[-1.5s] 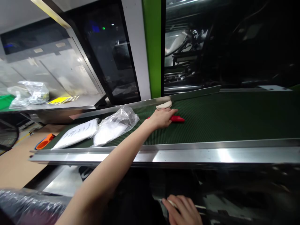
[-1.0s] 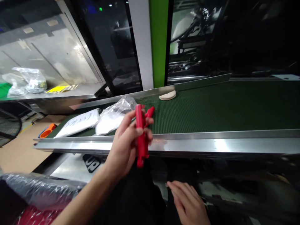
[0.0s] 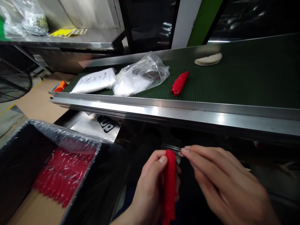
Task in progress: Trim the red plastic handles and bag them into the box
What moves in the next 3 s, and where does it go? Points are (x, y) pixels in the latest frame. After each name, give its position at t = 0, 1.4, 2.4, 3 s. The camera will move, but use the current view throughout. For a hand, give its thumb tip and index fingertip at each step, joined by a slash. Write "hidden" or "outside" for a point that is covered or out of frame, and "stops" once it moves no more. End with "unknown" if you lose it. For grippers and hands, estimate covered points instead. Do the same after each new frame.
red plastic handle: (169, 186) (163, 159) (175, 192) (174, 194)
trimming knife with cream handle: (180, 153) hidden (209, 148) (192, 163)
left hand: (165, 155)/(176, 163) (160, 134)/(168, 138) (193, 182)/(184, 173) (184, 174)/(186, 171)

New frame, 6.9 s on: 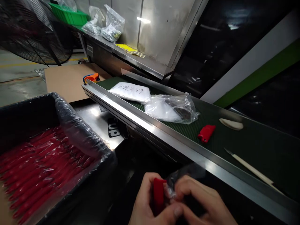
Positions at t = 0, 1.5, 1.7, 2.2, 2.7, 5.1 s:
red plastic handle: (159, 195) outside outside (190, 213) (178, 224) hidden
small clear plastic bag: (185, 175) (184, 194) (182, 192) (173, 182) (180, 205) hidden
left hand: (182, 206)/(166, 193) (171, 189)/(168, 190) (173, 194)/(171, 196) (175, 200)/(175, 203) (178, 213)/(181, 220) unknown
right hand: (179, 195)/(181, 204) outside outside outside outside/(178, 223) unknown

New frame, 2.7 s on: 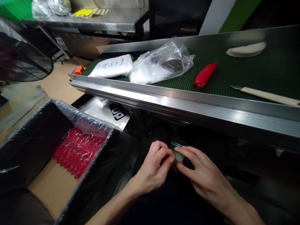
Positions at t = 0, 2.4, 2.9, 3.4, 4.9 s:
red plastic handle: (205, 75) (205, 75) (205, 75) (208, 69) (147, 145)

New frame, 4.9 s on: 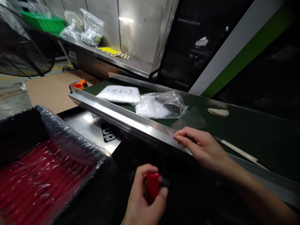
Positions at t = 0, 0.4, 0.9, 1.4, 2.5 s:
red plastic handle: (153, 186) (161, 184) (175, 191) hidden (166, 191)
small clear plastic bag: (187, 123) (172, 180) (188, 180) (178, 180) (157, 178)
left hand: (169, 185)/(156, 170) (175, 186)/(164, 175) (175, 199)/(174, 174) (171, 184)/(171, 186) (157, 189)/(156, 189)
right hand: (176, 136)/(174, 141) (176, 178)/(172, 183) (200, 201)/(195, 189) unknown

